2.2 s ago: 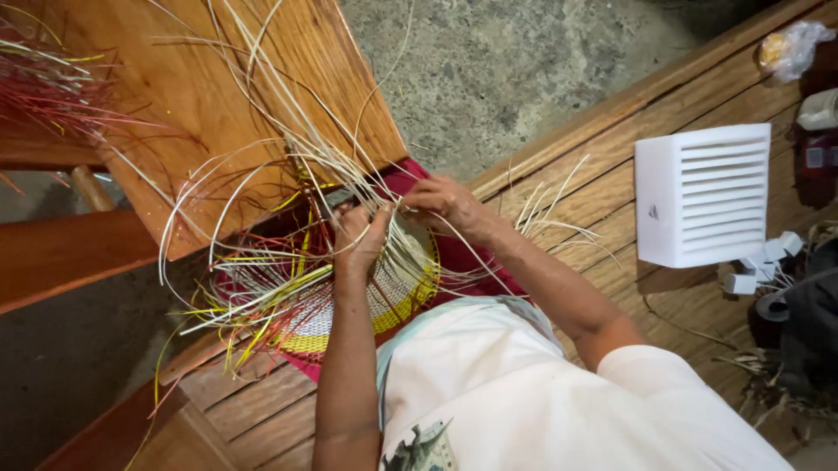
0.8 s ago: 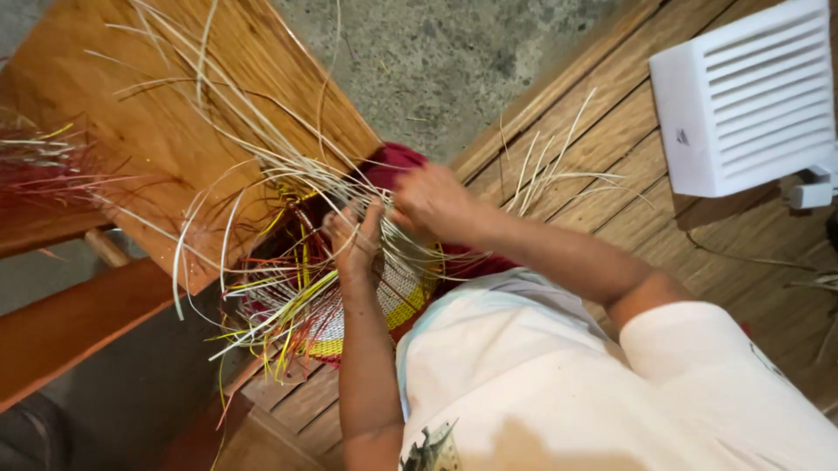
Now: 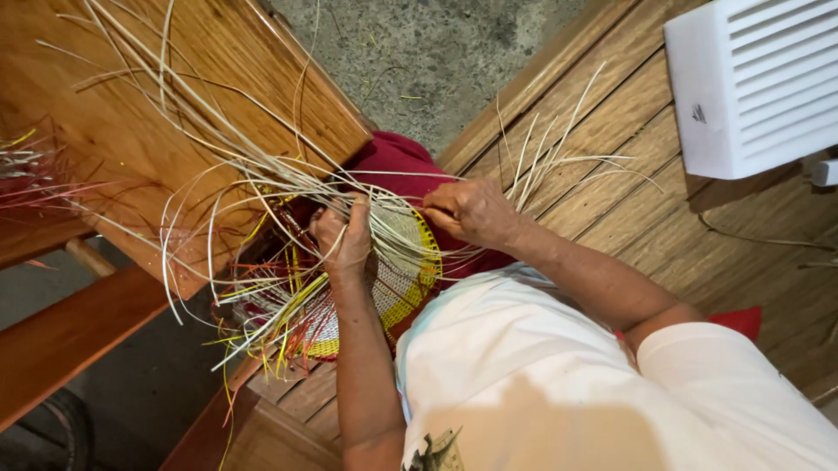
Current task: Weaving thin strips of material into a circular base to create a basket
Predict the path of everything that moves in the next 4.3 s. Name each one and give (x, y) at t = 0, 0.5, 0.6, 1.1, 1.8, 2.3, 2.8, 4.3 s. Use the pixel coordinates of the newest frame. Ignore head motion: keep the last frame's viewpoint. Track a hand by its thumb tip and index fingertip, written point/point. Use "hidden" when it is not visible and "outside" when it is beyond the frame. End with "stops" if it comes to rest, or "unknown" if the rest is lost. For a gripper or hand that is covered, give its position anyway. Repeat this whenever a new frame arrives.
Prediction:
right hand: (425, 212)/(425, 210) (491, 286)/(506, 294) (606, 291)/(599, 308) (379, 208)/(377, 195) (378, 180)/(377, 174) (389, 213)/(381, 206) (423, 185)/(393, 188) (403, 193)/(404, 190)

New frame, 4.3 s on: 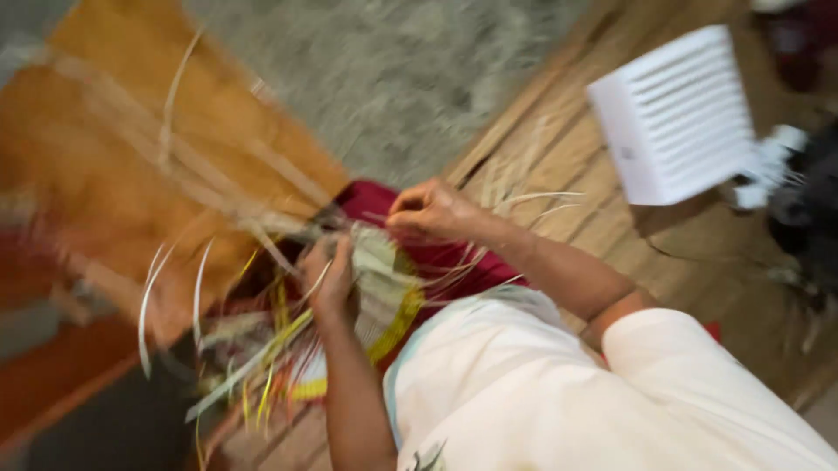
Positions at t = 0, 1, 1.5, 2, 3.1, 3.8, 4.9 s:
right hand: (386, 231)/(386, 229) (372, 244)/(385, 238) (361, 240)/(374, 240) (368, 241)/(375, 242) (53, 130)/(24, 93) (349, 261)/(358, 239) (405, 287)/(408, 283)

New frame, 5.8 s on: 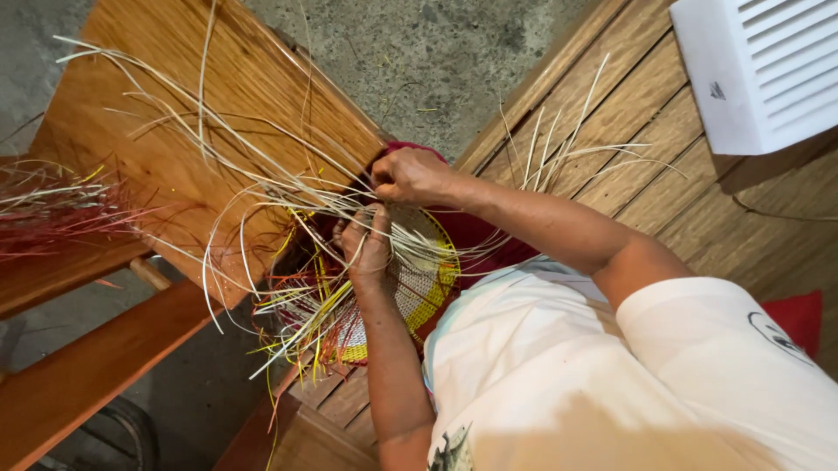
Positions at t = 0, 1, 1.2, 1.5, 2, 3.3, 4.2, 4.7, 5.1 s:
left hand: (383, 207)/(377, 203) (382, 207)/(372, 215) (384, 204)/(378, 207) (379, 210)/(375, 211) (364, 227)/(366, 223) (378, 206)/(378, 212) (380, 207)/(372, 205) (381, 205)/(376, 205) (370, 208)/(367, 211)
right hand: (371, 194)/(379, 188) (391, 191)/(390, 194) (364, 195)/(363, 193) (367, 199)/(370, 198) (386, 237)/(401, 245) (368, 201)/(370, 203) (412, 207)/(372, 196) (390, 220)/(388, 214) (383, 211)/(388, 208)

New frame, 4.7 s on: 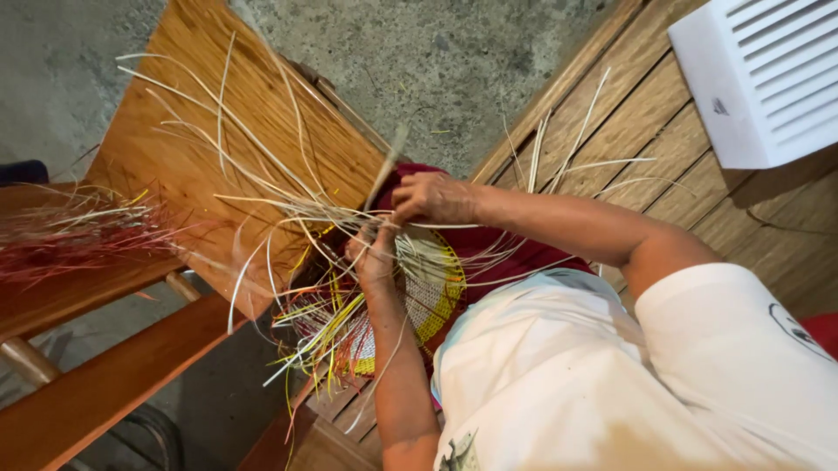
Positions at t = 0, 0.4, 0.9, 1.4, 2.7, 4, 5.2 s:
left hand: (393, 218)/(388, 218) (382, 221)/(379, 225) (390, 226)/(388, 232) (384, 214)/(375, 214) (367, 201)/(370, 198) (150, 224)/(135, 212) (389, 276)/(388, 280)
right hand: (400, 232)/(399, 227) (392, 223)/(397, 220) (301, 212)/(293, 209) (392, 190)/(391, 191) (494, 196)/(477, 183) (411, 228)/(402, 229) (427, 222)/(411, 209)

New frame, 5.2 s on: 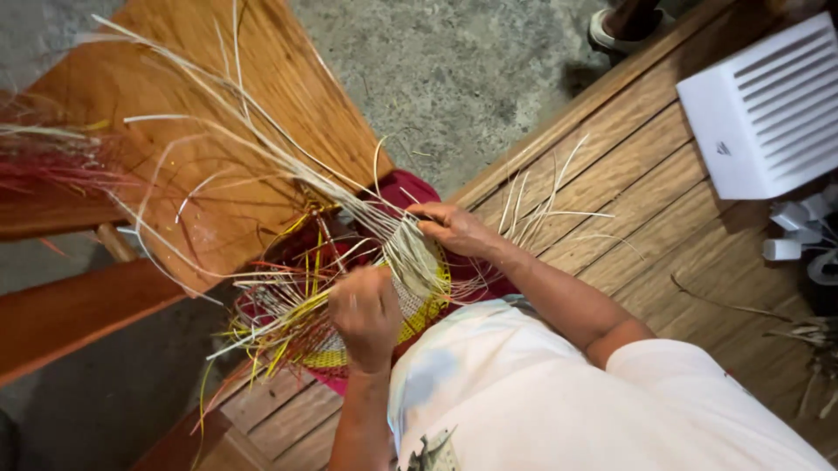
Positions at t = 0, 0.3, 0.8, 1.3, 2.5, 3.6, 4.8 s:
left hand: (384, 267)/(384, 270) (375, 252)/(369, 254) (375, 254)/(372, 252) (368, 262)/(375, 248) (366, 290)/(369, 290) (386, 254)/(386, 253) (390, 250)/(386, 248)
right hand: (419, 226)/(405, 210) (416, 226)/(407, 209) (421, 225)/(405, 208) (420, 221)/(407, 206) (417, 253)/(406, 245) (417, 214)/(413, 213) (386, 233)/(398, 227)

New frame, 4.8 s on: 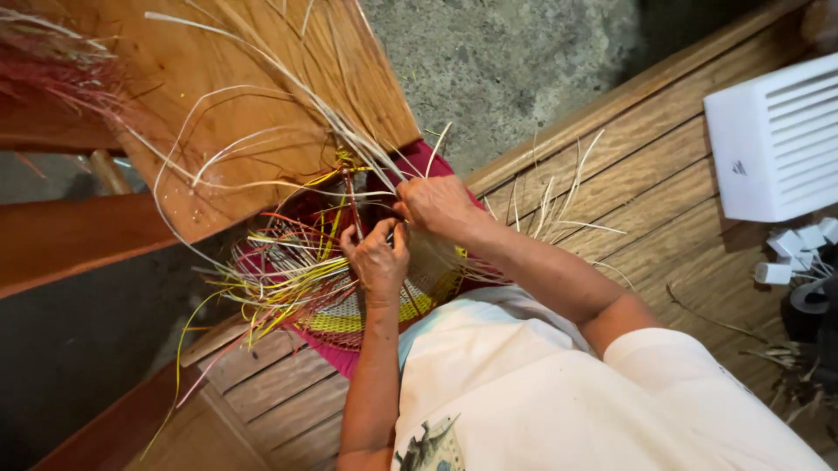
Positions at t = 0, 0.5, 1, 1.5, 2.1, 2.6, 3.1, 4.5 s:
right hand: (400, 207)/(413, 204) (335, 197)/(337, 190) (356, 150)/(365, 136) (429, 191)/(419, 175) (340, 170)/(362, 162) (303, 37)/(314, 46) (432, 191)/(427, 189) (416, 207)/(413, 197)

